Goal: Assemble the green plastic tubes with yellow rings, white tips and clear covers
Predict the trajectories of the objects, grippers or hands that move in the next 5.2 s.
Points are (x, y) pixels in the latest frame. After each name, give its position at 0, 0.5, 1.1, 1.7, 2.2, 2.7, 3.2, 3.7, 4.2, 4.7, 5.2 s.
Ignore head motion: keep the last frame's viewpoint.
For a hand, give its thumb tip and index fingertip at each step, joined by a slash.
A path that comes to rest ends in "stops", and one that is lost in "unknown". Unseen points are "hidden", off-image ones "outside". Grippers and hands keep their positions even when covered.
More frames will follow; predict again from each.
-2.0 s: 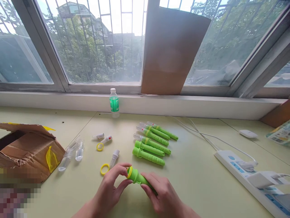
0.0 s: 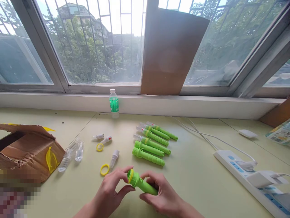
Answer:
right hand: (141, 200)/(139, 185) (142, 192)/(139, 190) (142, 189)/(143, 195) (141, 188)/(141, 192) (141, 187)/(141, 191) (141, 191)/(143, 195) (143, 183)/(141, 198) (141, 187)/(141, 193) (141, 186)/(140, 190) (143, 183)/(140, 189) (142, 184)/(138, 190)

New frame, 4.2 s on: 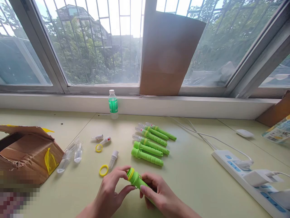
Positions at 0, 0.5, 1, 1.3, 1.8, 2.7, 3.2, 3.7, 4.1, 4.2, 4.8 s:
left hand: (131, 184)/(127, 181) (134, 190)/(128, 179) (130, 183)/(128, 183) stops
right hand: (140, 186)/(139, 190) (142, 182)/(139, 189) (141, 183)/(137, 190) (137, 197)/(139, 185) (138, 186)/(135, 189) (138, 193)/(141, 191) (139, 186)/(137, 195) (139, 194)/(141, 188) (139, 187)/(137, 193) (139, 184)/(137, 193) (140, 198)/(140, 188)

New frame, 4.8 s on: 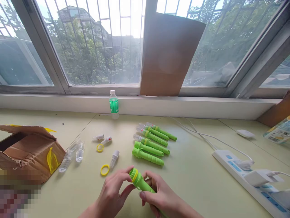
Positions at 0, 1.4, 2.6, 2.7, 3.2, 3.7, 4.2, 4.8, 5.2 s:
right hand: (140, 197)/(141, 188) (139, 190)/(141, 192) (140, 191)/(142, 189) (139, 189)/(140, 190) (140, 185)/(136, 190) (140, 192)/(142, 189) (140, 182)/(137, 191) (139, 190)/(143, 187) (141, 182)/(138, 191)

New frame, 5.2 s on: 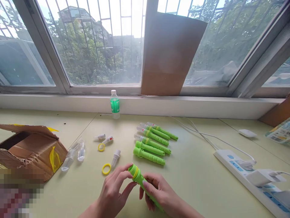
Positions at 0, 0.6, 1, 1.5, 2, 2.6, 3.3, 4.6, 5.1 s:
right hand: (142, 181)/(140, 190) (141, 187)/(140, 181) (141, 186)/(143, 188) (142, 180)/(138, 189) (140, 188)/(142, 183) (142, 180)/(138, 189) (142, 182)/(142, 188) (139, 190)/(143, 184) (142, 178)/(139, 191)

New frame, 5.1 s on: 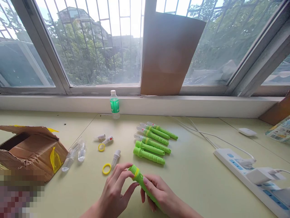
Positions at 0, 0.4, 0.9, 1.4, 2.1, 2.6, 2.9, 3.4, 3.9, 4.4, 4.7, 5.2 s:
green plastic tube: (145, 185) (146, 184) (145, 186) (146, 185) (145, 186) (145, 185) (148, 184) (149, 182) (149, 182) (149, 182) (147, 183) (143, 186)
yellow plastic ring: (137, 173) (138, 173) (137, 175) (137, 174) (137, 174) (137, 175) (139, 171) (141, 167) (141, 167) (141, 167) (139, 170) (134, 179)
white tip with red dot: (116, 157) (116, 157) (116, 157) (116, 157) (116, 157) (116, 157) (116, 157) (116, 157) (116, 157) (115, 153) (117, 158) (120, 170)
left hand: (131, 181)/(134, 178) (130, 179)/(134, 179) (134, 185)/(134, 178) (131, 180)/(134, 180) (131, 180)/(134, 180) (131, 180)/(130, 185) (129, 179)/(129, 187) (121, 165)/(120, 169) (118, 160)/(117, 154) (114, 158)/(116, 153) (113, 158)/(116, 157) (114, 164)/(118, 169)
right hand: (142, 178)/(139, 191) (139, 188)/(140, 180) (142, 180)/(136, 187) (141, 190)/(143, 186) (143, 179)/(140, 191) (140, 189)/(142, 189) (141, 184)/(141, 184) (143, 177)/(143, 180) (143, 178)/(143, 181) (143, 179)/(143, 182) (141, 181)/(142, 186) (139, 192)/(137, 194)

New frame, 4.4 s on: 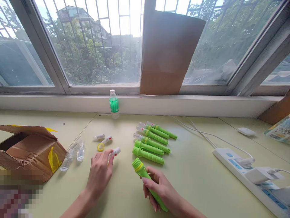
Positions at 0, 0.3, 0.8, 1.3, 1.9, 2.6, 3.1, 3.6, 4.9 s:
green plastic tube: (148, 182) (146, 183) (142, 186) (140, 187) (140, 186) (141, 184) stops
yellow plastic ring: (140, 167) (138, 169) (133, 178) (131, 181) (132, 180) (134, 177) (134, 177) (135, 175) (134, 175)
white tip with red dot: (114, 153) (116, 157) (119, 170) (119, 169) (120, 169) (123, 167) (122, 166) (125, 164) (125, 164)
left hand: (113, 158)/(115, 153) (112, 158)/(115, 156) (113, 164)/(117, 169) (114, 162)/(117, 166) (124, 167)/(123, 166) (126, 167)/(124, 158) (126, 168)/(125, 160) (117, 160)/(117, 159) (118, 167)/(124, 165)
right hand: (142, 179)/(142, 182) (140, 181)/(141, 185) (138, 192)/(135, 194) (138, 196)/(141, 201) (138, 194)/(135, 194) (139, 186)/(139, 190) (140, 185)/(138, 192) (141, 182)/(137, 186) (141, 183)/(137, 186)

